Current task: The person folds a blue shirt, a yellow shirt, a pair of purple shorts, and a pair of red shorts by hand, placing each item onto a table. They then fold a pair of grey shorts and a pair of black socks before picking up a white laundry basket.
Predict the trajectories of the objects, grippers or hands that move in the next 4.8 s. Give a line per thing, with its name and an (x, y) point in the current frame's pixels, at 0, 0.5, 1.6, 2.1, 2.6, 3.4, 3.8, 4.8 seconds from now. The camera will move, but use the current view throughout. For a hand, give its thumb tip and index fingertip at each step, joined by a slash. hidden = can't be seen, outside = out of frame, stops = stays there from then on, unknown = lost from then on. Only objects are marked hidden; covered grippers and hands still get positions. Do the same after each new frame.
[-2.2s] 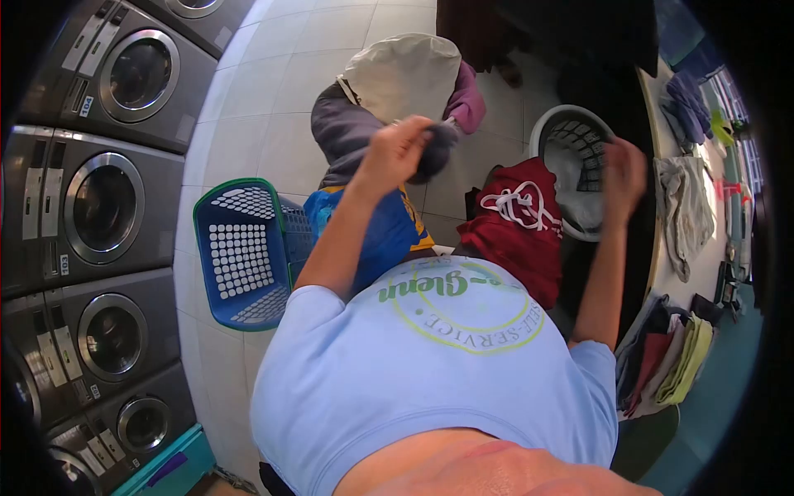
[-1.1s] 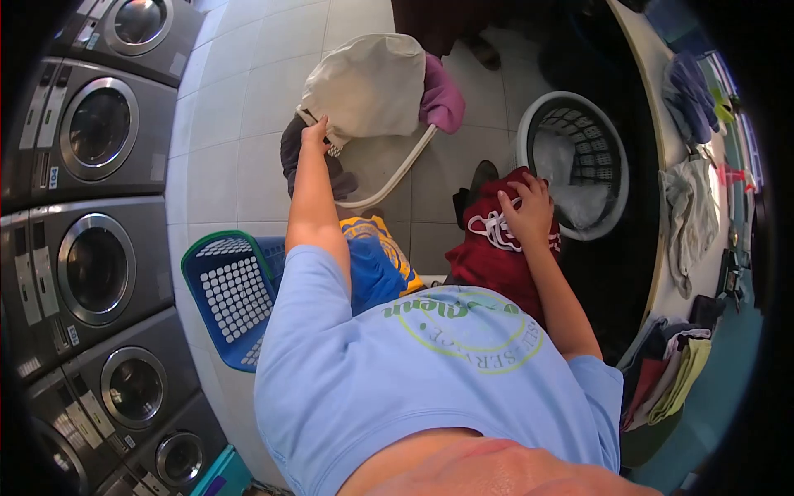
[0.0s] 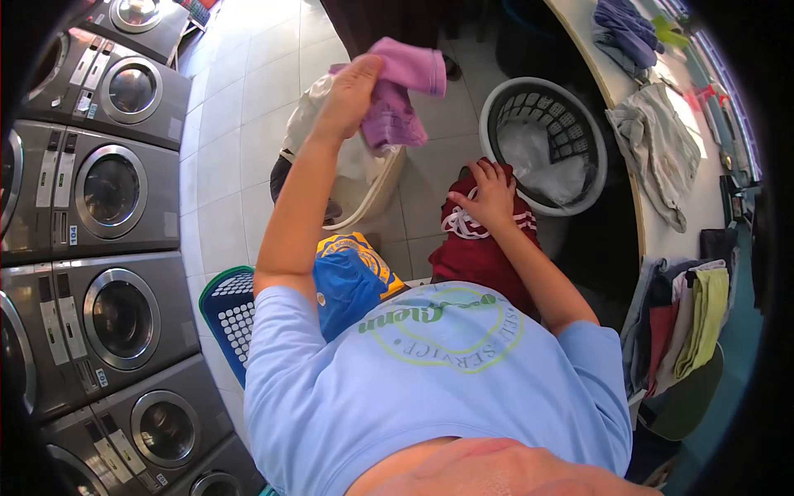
purple shorts: (397, 93) (407, 153) (363, 209) (402, 179) (358, 227) (377, 219) (237, 112) (330, 146)
left hand: (377, 62)/(392, 67) (424, 185)/(384, 117) (338, 189)/(344, 182) (390, 237)/(415, 227) (309, 215)/(331, 173) (336, 223)/(342, 198) (220, 134)/(212, 115) (257, 168)/(237, 143)
right hand: (456, 197)/(474, 165) (396, 190)/(393, 165) (400, 208)/(391, 210) (492, 130)/(398, 137) (412, 188)/(381, 164) (464, 320)/(464, 277) (432, 91)/(413, 79) (475, 42)/(464, 26)

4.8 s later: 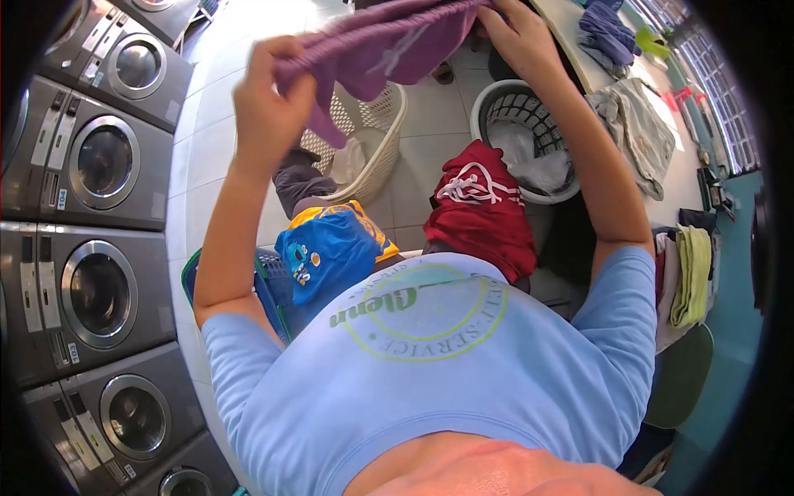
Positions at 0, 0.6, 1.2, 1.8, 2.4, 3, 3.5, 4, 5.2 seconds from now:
purple shorts: (378, 52) (427, 194) (443, 120) (618, 109) (636, 120) (650, 140) stops
stack of folded clothes with a lime green top: (682, 279) (682, 279) (682, 279) (682, 279) (682, 279) (682, 279) (682, 279) (686, 314) (717, 170)
left hand: (304, 73)/(298, 45) (403, 168)/(405, 140) (370, 83)/(382, 58) (399, 162)/(404, 128) (379, 199)/(381, 186) (371, 195)/(371, 193) (369, 194)/(368, 193) (372, 194)/(371, 194) (367, 189)/(370, 189)
right hand: (482, 9)/(474, 0) (452, 148)/(405, 113) (481, 119)/(472, 75) unknown

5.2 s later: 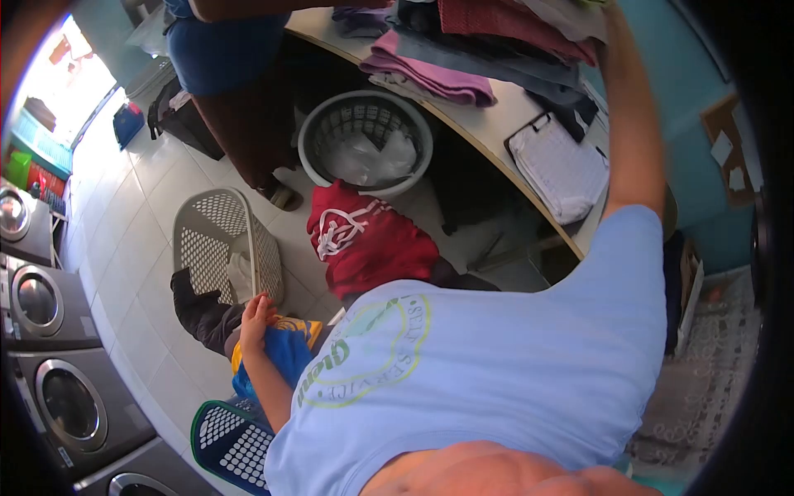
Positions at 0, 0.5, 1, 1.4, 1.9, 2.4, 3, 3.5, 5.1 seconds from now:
red shorts with white stripes: (366, 238) (366, 238) (366, 238) (366, 238) (366, 238) (366, 238) (360, 244) (267, 215) (208, 185)
stack of folded clothes with a lime green top: (509, 35) (446, 45) (434, 44) (380, 68) stops
folded black garment: (571, 112) (571, 112) (571, 112) (571, 112) (574, 73) (554, 35) (487, 84) stops
left hand: (263, 297)/(266, 294) (264, 299)/(266, 297) (266, 298)/(266, 295) (266, 299)/(266, 297) (269, 301)/(267, 300) (269, 300)/(266, 298) (264, 302)/(260, 300) (220, 229)/(208, 215) (292, 212)/(225, 195)
right hand: outside (471, 46)/(469, 57) (473, 57)/(494, 75) (526, 64)/(514, 79) (596, 66)/(587, 64) (551, 3)/(542, 1) (361, 242)/(351, 229) (232, 157)/(216, 140) unknown

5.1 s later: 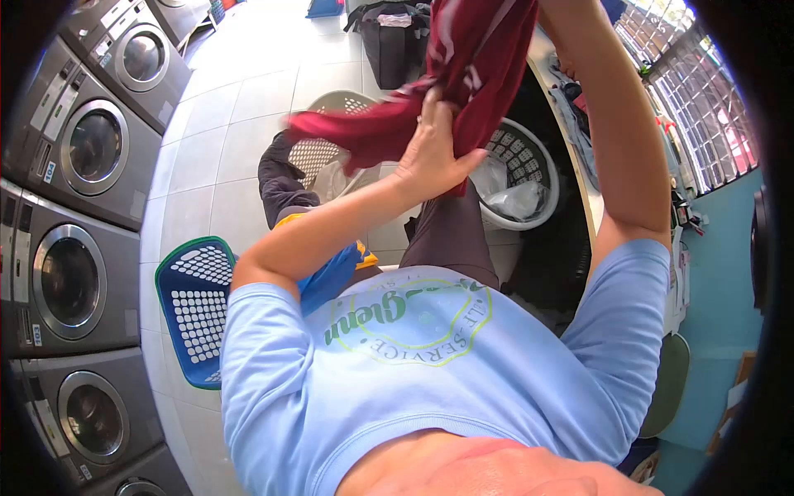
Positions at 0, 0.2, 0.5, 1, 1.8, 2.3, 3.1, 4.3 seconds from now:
red shorts with white stripes: (447, 81) (442, 86) (438, 91) (380, 63) (307, 102) (283, 94) (320, 96) (481, 155)

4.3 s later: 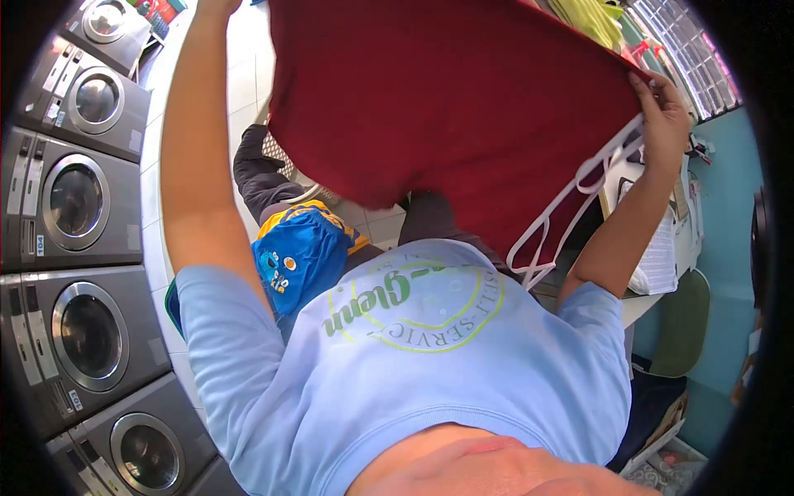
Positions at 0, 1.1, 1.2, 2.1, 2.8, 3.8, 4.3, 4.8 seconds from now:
red shorts with white stripes: (453, 112) (459, 136) (451, 117) (410, 170) (466, 161) (478, 163) (475, 95) (592, 38)
left hand: outside (445, 205)/(425, 147) (439, 184)/(419, 143) (365, 143)/(367, 129) (335, 132)/(335, 123) (447, 118)/(449, 113) (353, 103)/(350, 100) (232, 208)/(234, 205)
right hand: (634, 77)/(637, 70) (491, 125)/(478, 123) (467, 114)/(455, 108) (382, 162)/(385, 138) (513, 147)/(501, 152) (536, 157)/(527, 154) (525, 74)/(518, 86) outside

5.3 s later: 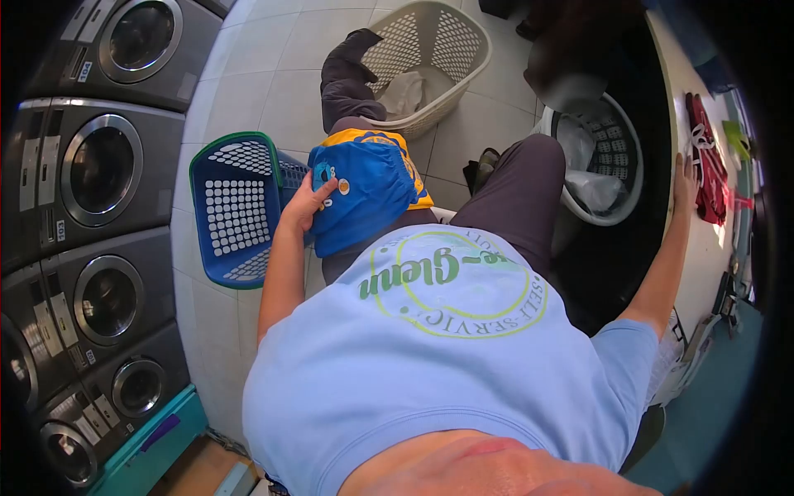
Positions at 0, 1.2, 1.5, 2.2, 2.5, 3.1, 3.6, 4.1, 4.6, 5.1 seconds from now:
dark grey shorts: (347, 84) (347, 84) (347, 84) (335, 76) (300, 89) (465, 116) (489, 100) (498, 151) (508, 164) (511, 173)
blue and yellow shirt bundle: (363, 186) (611, 142) (712, 209) (655, 93) (684, 69) (699, 143) (699, 143) (699, 143) hidden hidden
left hand: (338, 182)/(321, 174) (320, 102)/(321, 107) (328, 125)/(339, 132) (283, 73)/(294, 63) (212, 110)/(259, 72) (418, 92)/(467, 87) (479, 79)/(467, 50) (520, 177)/(528, 163) (489, 146)/(497, 157) (512, 223)/(544, 194)
right hand: (678, 158)/(689, 154) (656, 154)/(642, 136) (744, 249)/(734, 229) (702, 96)/(691, 88) unknown

